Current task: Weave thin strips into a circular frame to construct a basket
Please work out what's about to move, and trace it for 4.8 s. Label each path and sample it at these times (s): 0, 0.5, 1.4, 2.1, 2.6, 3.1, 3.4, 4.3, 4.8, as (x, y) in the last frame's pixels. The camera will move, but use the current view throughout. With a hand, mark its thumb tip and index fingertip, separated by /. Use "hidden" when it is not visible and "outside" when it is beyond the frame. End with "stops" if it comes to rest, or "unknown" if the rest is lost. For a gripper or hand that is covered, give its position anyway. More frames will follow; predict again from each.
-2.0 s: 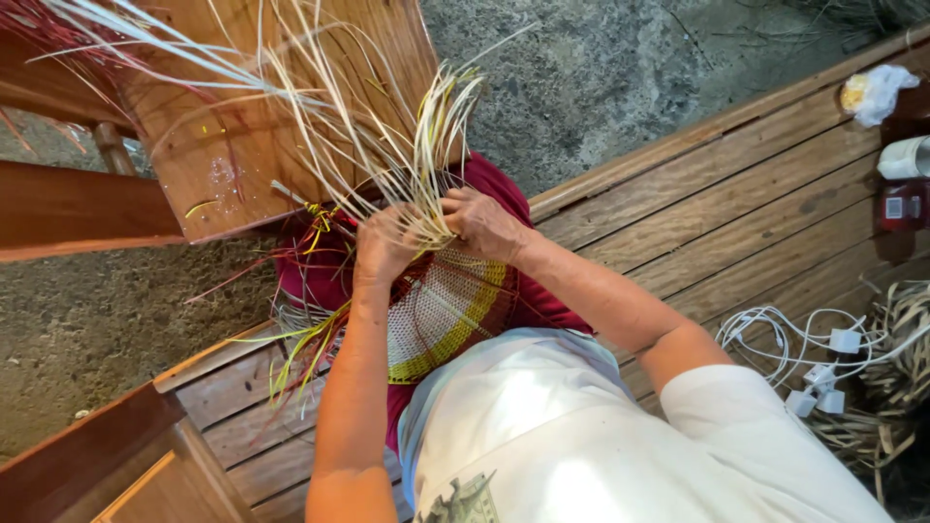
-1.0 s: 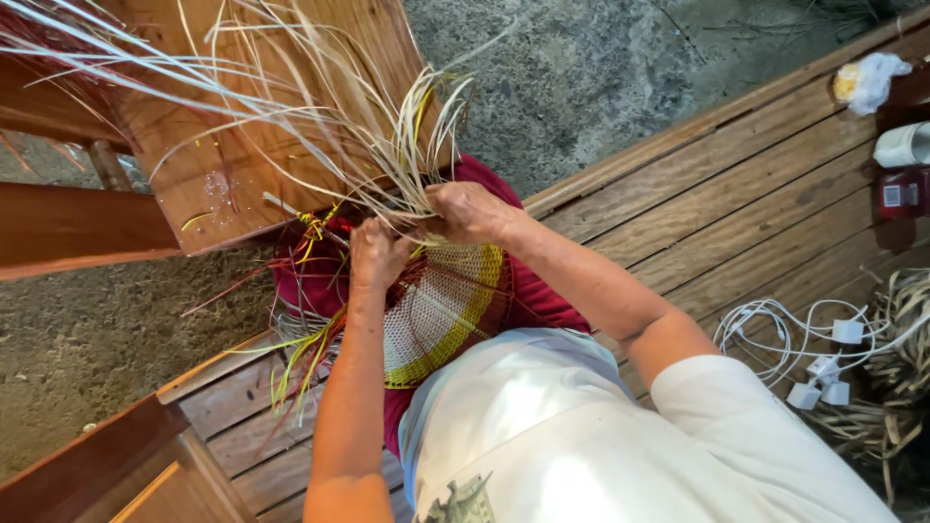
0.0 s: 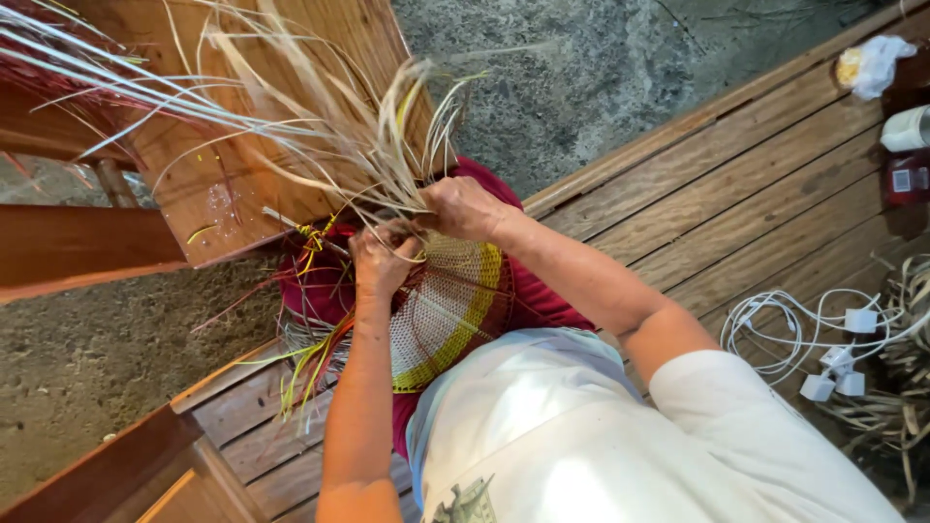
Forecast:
right hand: (429, 227)/(437, 214) (439, 239)/(451, 231) (432, 231)/(442, 224) (437, 238)/(445, 220) (427, 230)/(441, 218) (436, 243)/(449, 228) (421, 223)/(439, 212) stops

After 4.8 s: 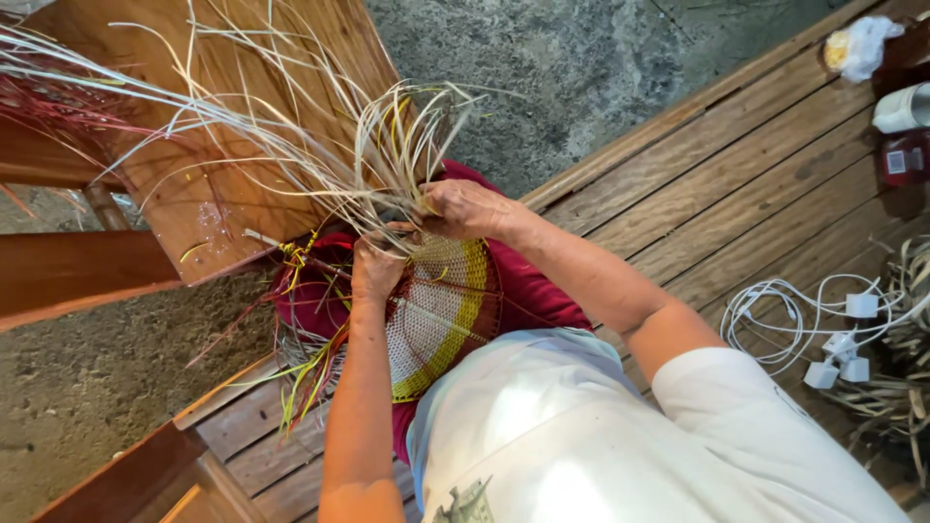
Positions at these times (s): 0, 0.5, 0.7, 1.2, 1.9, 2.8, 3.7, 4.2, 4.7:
left hand: (410, 230)/(413, 231) (386, 229)/(403, 224) (376, 229)/(407, 220) (416, 234)/(415, 227) (412, 234)/(413, 229) (411, 233)/(407, 231) (412, 237)/(405, 234) (417, 235)/(410, 232) (428, 230)/(398, 241)
right hand: (420, 230)/(429, 217) (424, 236)/(432, 226) (411, 222)/(429, 217) (417, 221)/(424, 214) (412, 226)/(414, 214) (440, 247)/(434, 237) (439, 244)/(437, 239) (656, 208)/(668, 196) (530, 232)/(540, 209)

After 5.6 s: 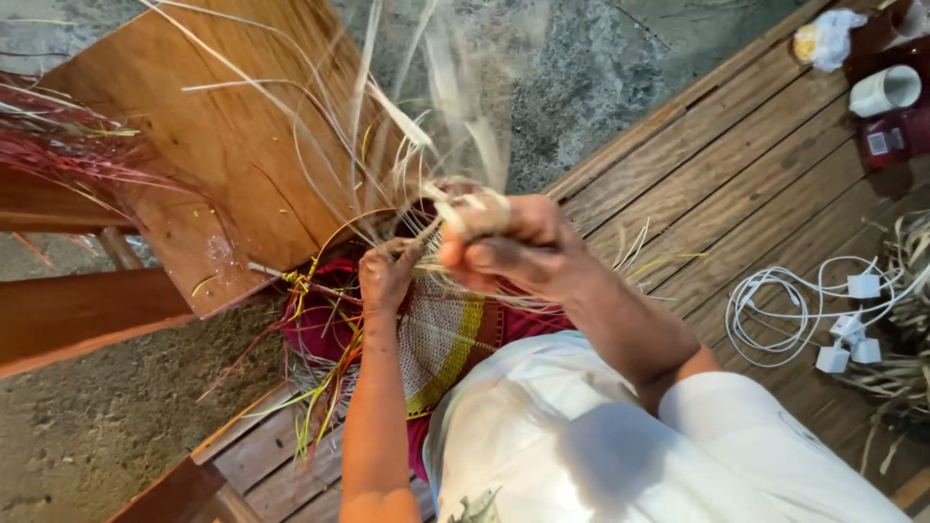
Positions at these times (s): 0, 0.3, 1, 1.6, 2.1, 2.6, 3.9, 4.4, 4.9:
bunch of thin pale weaving strips: (450, 211) (507, 270) (450, 263) (384, 254) (348, 226) (356, 199) (350, 191) (357, 197) (359, 202)
left hand: (422, 250)/(412, 246) (415, 252)/(419, 247) (344, 206)/(337, 211) (230, 214)/(239, 223) (242, 232)/(226, 238) (429, 251)/(400, 249) (423, 252)/(423, 248) (424, 249)/(424, 251) (421, 252)/(421, 259)
right hand: (480, 265)/(452, 259) (679, 268)/(599, 303) (590, 338)/(581, 337) (602, 335)/(593, 331) (703, 365)/(707, 402) (483, 263)/(482, 259) (446, 266)/(454, 258) (445, 291)/(459, 292) (447, 259)/(456, 250)

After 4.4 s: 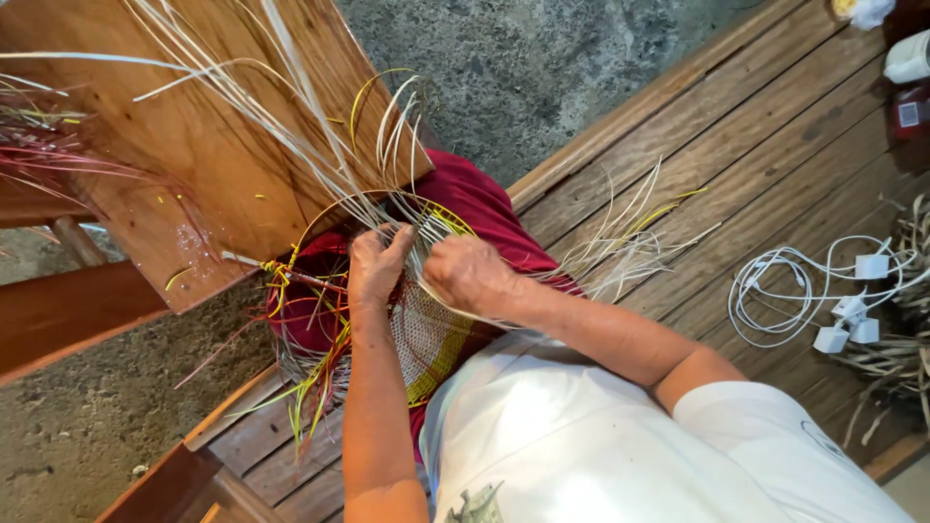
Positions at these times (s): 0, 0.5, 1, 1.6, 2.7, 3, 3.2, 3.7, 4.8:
right hand: (430, 278)/(444, 279) (433, 242)/(441, 233) (426, 232)/(435, 228) (409, 226)/(415, 219) (406, 209)/(411, 210) (410, 211)/(410, 205) (410, 219)/(406, 212) (424, 237)/(426, 232) (529, 290)/(549, 291)

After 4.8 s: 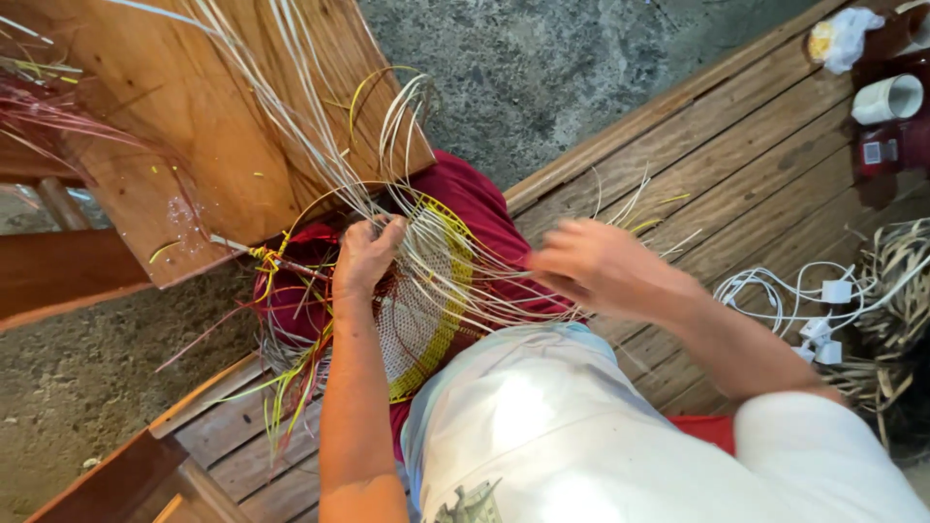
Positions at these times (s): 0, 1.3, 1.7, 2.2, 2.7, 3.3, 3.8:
bunch of thin pale weaving strips: (337, 163) (344, 171) (343, 170) (342, 170) (336, 166) (323, 157) (313, 148)
left hand: (402, 226)/(402, 232) (403, 230)/(404, 231) (404, 234)/(403, 216) (411, 224)/(403, 209) (404, 226)/(399, 214) (408, 226)/(400, 225) (400, 216)/(398, 227)
right hand: (537, 280)/(556, 282) (424, 253)/(441, 253) (425, 201)/(437, 195) (425, 215)/(426, 213) (404, 213)/(401, 203) (280, 109)/(265, 96) unknown

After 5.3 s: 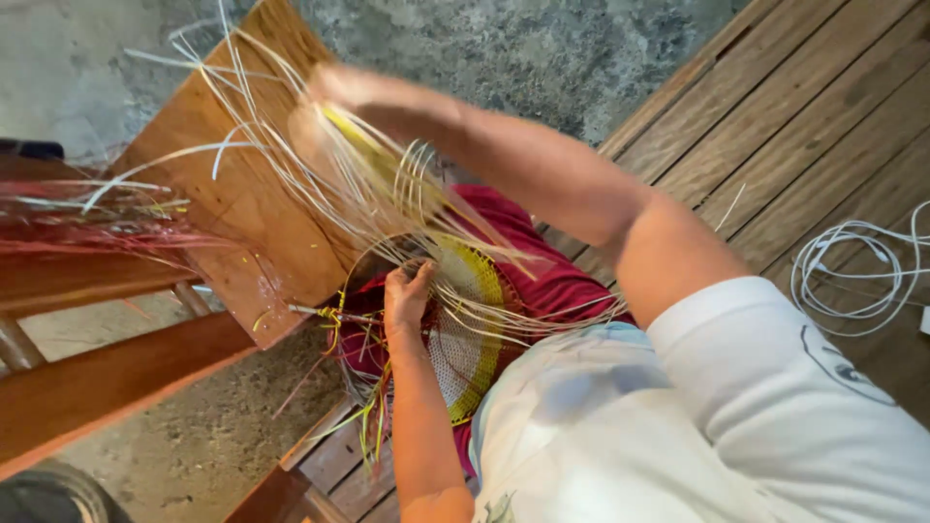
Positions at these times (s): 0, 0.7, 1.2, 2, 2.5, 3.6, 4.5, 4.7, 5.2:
right hand: (310, 121)/(317, 125) (456, 247)/(427, 229) (443, 250)/(436, 244) (433, 266)/(435, 260) (408, 258)/(423, 244) (426, 253)/(431, 245) (427, 262)/(435, 251) (434, 265)/(436, 256) (408, 244)/(408, 246)

